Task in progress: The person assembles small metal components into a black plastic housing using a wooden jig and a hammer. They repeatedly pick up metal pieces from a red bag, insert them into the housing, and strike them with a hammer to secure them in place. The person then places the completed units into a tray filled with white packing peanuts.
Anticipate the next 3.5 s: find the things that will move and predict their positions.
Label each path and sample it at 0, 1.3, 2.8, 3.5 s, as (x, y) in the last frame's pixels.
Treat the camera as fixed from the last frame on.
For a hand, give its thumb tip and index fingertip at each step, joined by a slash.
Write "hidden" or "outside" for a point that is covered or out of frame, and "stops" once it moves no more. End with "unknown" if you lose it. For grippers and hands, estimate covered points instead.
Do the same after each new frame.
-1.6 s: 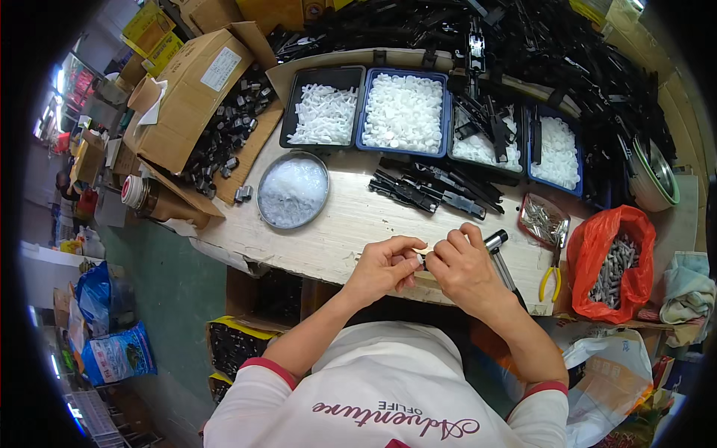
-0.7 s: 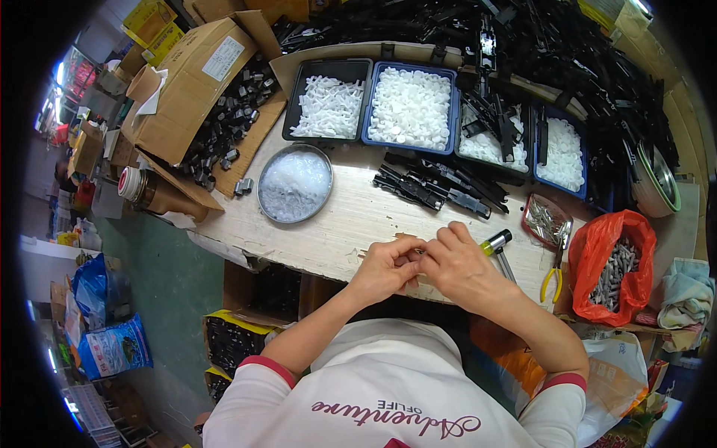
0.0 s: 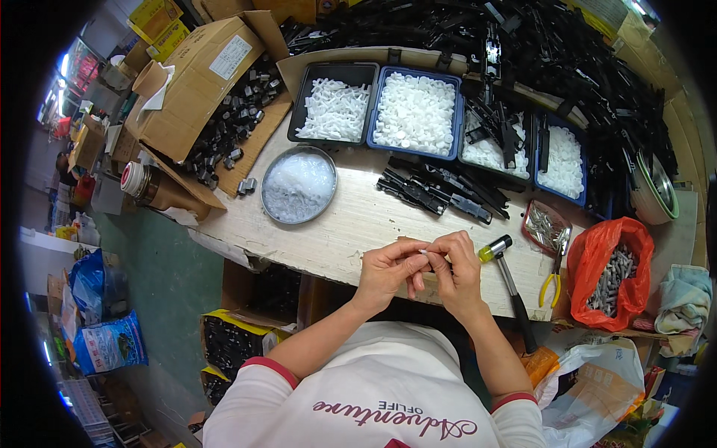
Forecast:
left hand: (421, 259)/(429, 246) (411, 260)/(419, 250) (474, 152)/(480, 153) (389, 268)/(389, 265)
right hand: (427, 255)/(432, 251) (432, 265)/(425, 257) (543, 231)/(542, 228) (551, 232)/(552, 229)

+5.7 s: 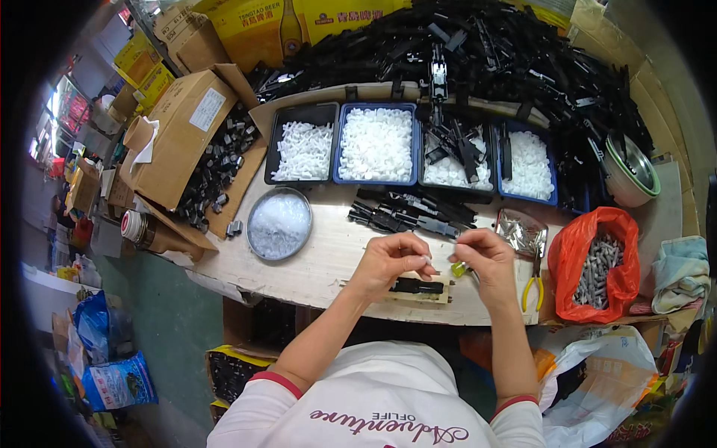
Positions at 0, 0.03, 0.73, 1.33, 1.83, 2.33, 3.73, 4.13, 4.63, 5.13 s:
small white plastic piece: (428, 260) (425, 265) (415, 277) (403, 280) hidden hidden hidden hidden hidden hidden
small metal spring: (451, 256) (442, 261) (416, 281) hidden hidden hidden hidden hidden hidden hidden
small white plastic piece: hidden hidden hidden hidden hidden hidden (482, 225) (433, 278) (431, 276) (428, 281)
small metal spring: hidden hidden hidden hidden hidden hidden (512, 232) (441, 269) (433, 272) hidden
left hand: (423, 260)/(424, 255) (420, 264)/(422, 259) (406, 284)/(408, 277) (395, 279)/(400, 272) (400, 296)/(402, 278) (399, 294)/(400, 283) (482, 227)/(481, 231) (431, 280)/(437, 272) (431, 284)/(429, 272) (417, 287)/(422, 279)
right hand: (458, 250)/(460, 243) (451, 252)/(453, 245) (415, 265)/(418, 259) (411, 285)/(409, 277) (416, 290)/(411, 285) (436, 284)/(425, 276) (513, 236)/(512, 233) (448, 266)/(449, 265) (439, 269)/(439, 270) (435, 277)/(431, 274)

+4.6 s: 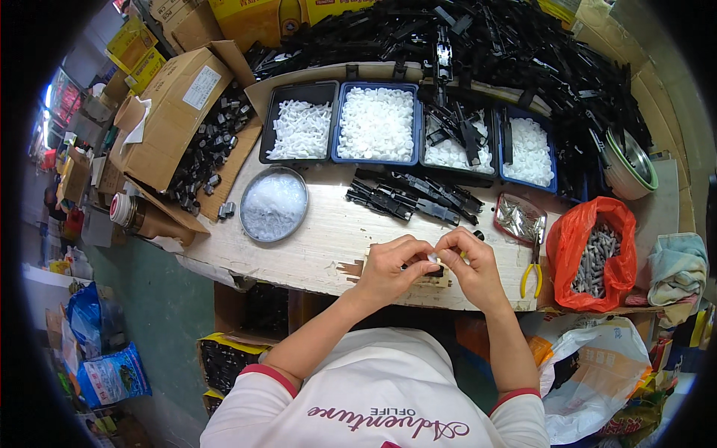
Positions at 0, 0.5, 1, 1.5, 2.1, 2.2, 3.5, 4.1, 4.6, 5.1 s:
small white plastic piece: (432, 259) (429, 264) (416, 266) hidden hidden hidden hidden hidden hidden hidden
left hand: (432, 267)/(430, 255) (418, 270)/(423, 262) (404, 270)/(410, 261) (399, 276)/(398, 270) (405, 274)/(405, 264) (407, 275)/(408, 265) (299, 132)/(299, 122) (302, 125)/(303, 119) (303, 121)/(301, 115) (314, 122)/(308, 116)
right hand: (441, 252)/(441, 253) (436, 260)/(432, 256) (425, 274)/(427, 270) (413, 276)/(417, 273) (501, 243)/(502, 238) (574, 238)/(577, 233) (606, 240)/(603, 238) (607, 242)/(606, 238) (606, 245)/(607, 244) (604, 246)/(605, 244)

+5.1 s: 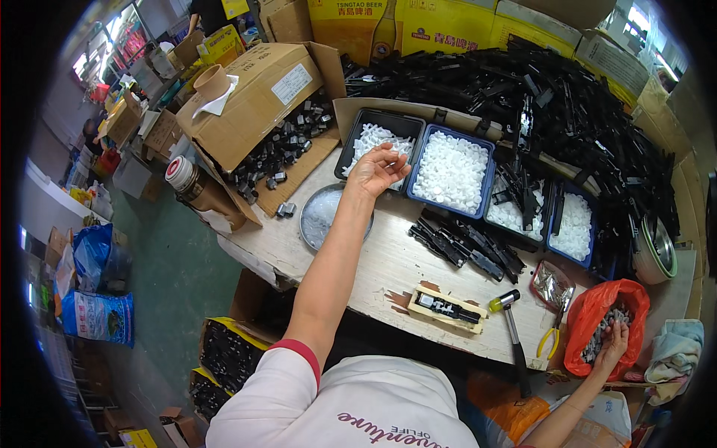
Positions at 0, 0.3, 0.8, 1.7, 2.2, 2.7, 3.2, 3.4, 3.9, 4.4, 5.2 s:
white plastic plunger: hidden hidden hidden hidden hidden hidden (392, 156) (391, 159) (388, 162) (428, 210) (465, 229)
left hand: (395, 153)/(389, 144) (386, 148)/(383, 141) (390, 154)/(386, 153) (384, 152)/(380, 145) (380, 146)/(375, 143) (387, 157)/(387, 143) (397, 158)/(395, 153) (391, 155)/(389, 152) (393, 152)/(389, 152) (427, 217)/(427, 214) (432, 209)/(440, 186)
right hand: (618, 322)/(619, 322) (617, 322)/(618, 322) (616, 321)/(618, 322) (617, 321)/(618, 322) (617, 321)/(618, 322) (616, 321)/(618, 321) (616, 321)/(618, 322) (615, 321)/(618, 323) (614, 323)/(620, 321) (435, 218)/(438, 214) (482, 228)/(476, 226)

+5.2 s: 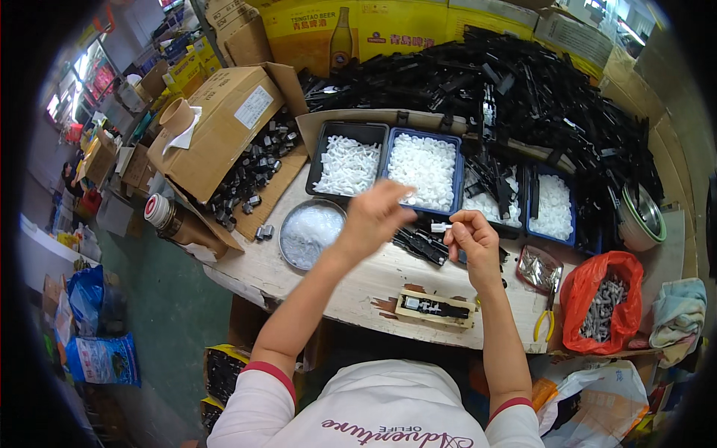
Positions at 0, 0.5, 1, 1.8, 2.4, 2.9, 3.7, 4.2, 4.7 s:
white plastic plunger: (440, 227) (433, 259) (361, 246) (362, 255) (362, 262) (408, 285) hidden hidden hidden
small grey cylinder: hidden hidden hidden (584, 276) (459, 286) (423, 290) (454, 309) (448, 309) (447, 309)
left hand: (405, 213)/(409, 189) (425, 260)/(431, 251) (358, 250)/(358, 245) (332, 247)/(331, 244) (357, 258)/(360, 254) (403, 278)/(406, 276) (433, 313)/(437, 293) (433, 313)/(437, 295) (430, 316)/(436, 311)
right hand: (457, 224)/(451, 223) (546, 281)/(546, 277) (598, 297)/(606, 291) (580, 281)/(584, 275) (462, 293)/(466, 284) (438, 300)/(437, 292) (469, 320)/(472, 307) (462, 318)/(462, 309) (469, 318)/(464, 309)

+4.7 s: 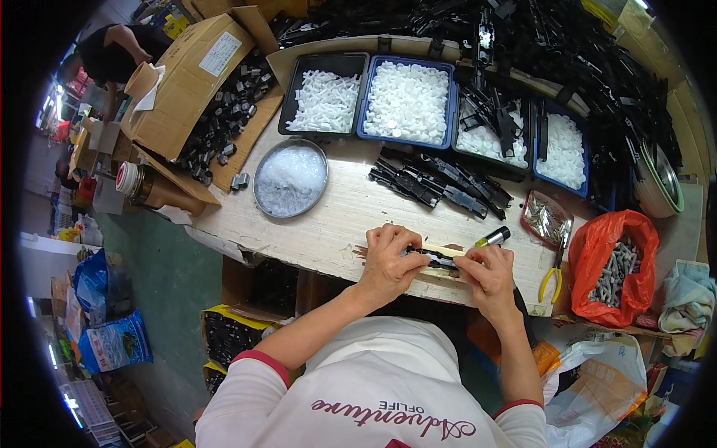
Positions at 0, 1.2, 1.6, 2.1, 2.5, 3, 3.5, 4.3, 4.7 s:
hammer with yellow tip: (510, 274) (510, 274) (510, 274) (510, 274) (510, 274) (499, 292) (492, 298) (473, 260) (501, 282)
black plastic cover: hidden (507, 119) (457, 253) (421, 253) (427, 258) stops
left hand: (422, 267)/(428, 262) (420, 269)/(426, 266) (406, 269)/(407, 241) (397, 267)/(395, 237) (399, 269)/(424, 255) (396, 263)/(428, 263) (403, 264)/(430, 261) (393, 263)/(389, 218) (404, 271)/(413, 229)
right hand: (466, 272)/(460, 261) (515, 129)/(503, 118) (450, 266)/(446, 243) (421, 264)/(408, 244) (496, 263)/(509, 241) (486, 286)/(489, 272) (473, 286)/(480, 285) (432, 246)/(443, 245) (476, 261)/(482, 253)

